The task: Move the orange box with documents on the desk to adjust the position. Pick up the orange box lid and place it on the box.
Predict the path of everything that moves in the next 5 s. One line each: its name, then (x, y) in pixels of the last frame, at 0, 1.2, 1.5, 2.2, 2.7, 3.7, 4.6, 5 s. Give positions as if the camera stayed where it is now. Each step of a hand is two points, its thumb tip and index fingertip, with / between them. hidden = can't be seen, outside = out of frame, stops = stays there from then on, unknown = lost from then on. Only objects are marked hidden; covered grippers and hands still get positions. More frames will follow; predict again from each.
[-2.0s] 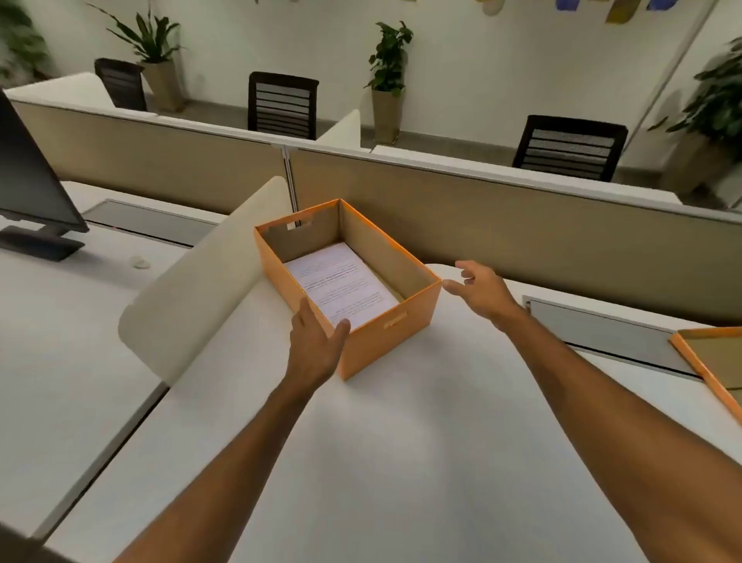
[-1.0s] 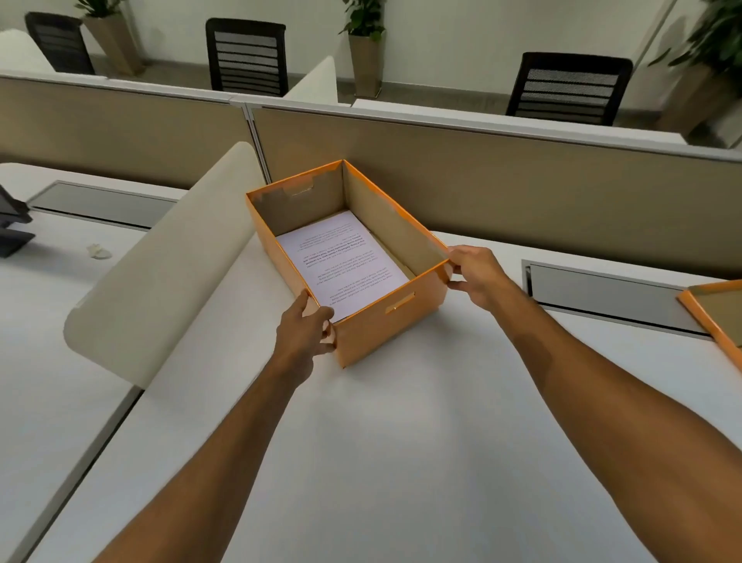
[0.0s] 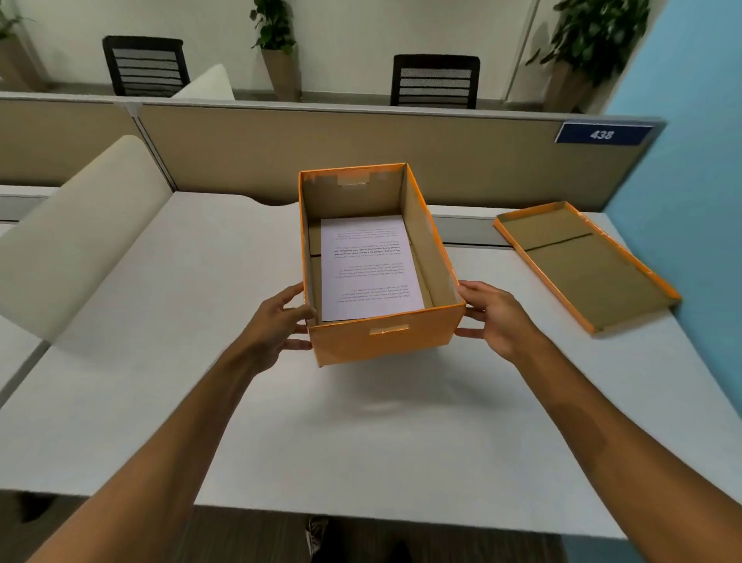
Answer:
orange cardboard box with documents: (377, 267) (412, 342) (412, 345) (402, 327) stops
orange box lid: (586, 266) (586, 266) (586, 266) (586, 266) (586, 266) (586, 266) (585, 239) (627, 217)
left hand: (317, 309)/(310, 282) (342, 393)/(338, 359) (344, 398)/(334, 365) (347, 397)/(321, 364) (453, 350)/(438, 314) (593, 312)/(565, 305) (623, 264)/(612, 264) (642, 239)/(620, 249)
right hand: (460, 288)/(449, 284) (501, 404)/(493, 392) (501, 411)/(493, 398) (513, 414)/(504, 403) (555, 381)/(554, 369) (608, 344)/(609, 324) (630, 288)/(629, 279) (694, 238)/(709, 244)

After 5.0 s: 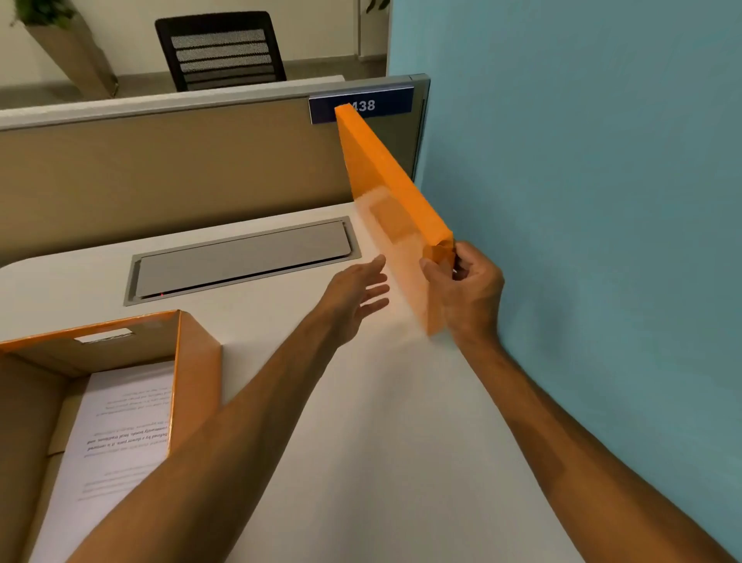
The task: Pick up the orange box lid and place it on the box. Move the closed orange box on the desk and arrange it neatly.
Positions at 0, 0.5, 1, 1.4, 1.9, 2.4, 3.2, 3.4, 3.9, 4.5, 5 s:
orange box lid: (394, 215) (386, 223) (356, 214) (295, 223) (136, 318) (81, 447) (101, 466) (103, 463) (106, 461) (140, 449) (154, 451)
left hand: (386, 258)/(381, 266) (356, 318)/(353, 321) (292, 307)/(282, 302) (192, 331)/(181, 323) outside outside outside outside outside outside outside
right hand: (425, 255)/(437, 264) (452, 270)/(464, 246) (451, 264)/(457, 276) (372, 298)/(387, 278) (189, 438)/(226, 386) outside/(142, 532) outside/(165, 536) outside/(168, 529) outside/(175, 515) (138, 409)/(168, 393) (149, 371)/(174, 363)

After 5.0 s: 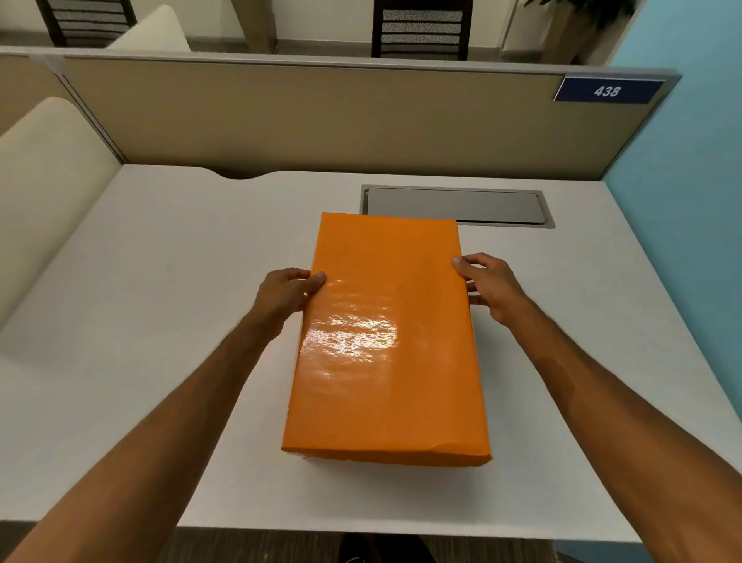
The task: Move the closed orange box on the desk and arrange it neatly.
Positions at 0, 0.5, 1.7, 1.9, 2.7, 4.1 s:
orange cardboard box with documents: (383, 463) hidden (385, 461) (383, 464) (353, 415) (109, 296)
orange box lid: (388, 331) (389, 332) (388, 333) (387, 337) (343, 292) (108, 200)
left hand: (324, 272)/(317, 275) (346, 249)/(330, 220) (327, 343)/(302, 304) (325, 361)/(302, 317) (276, 317)/(255, 281) (39, 211)/(41, 193)
right hand: (455, 258)/(457, 261) (430, 249)/(445, 222) (451, 320)/(469, 295) (455, 345)/(473, 317) (412, 306)/(428, 270) (154, 214)/(186, 191)

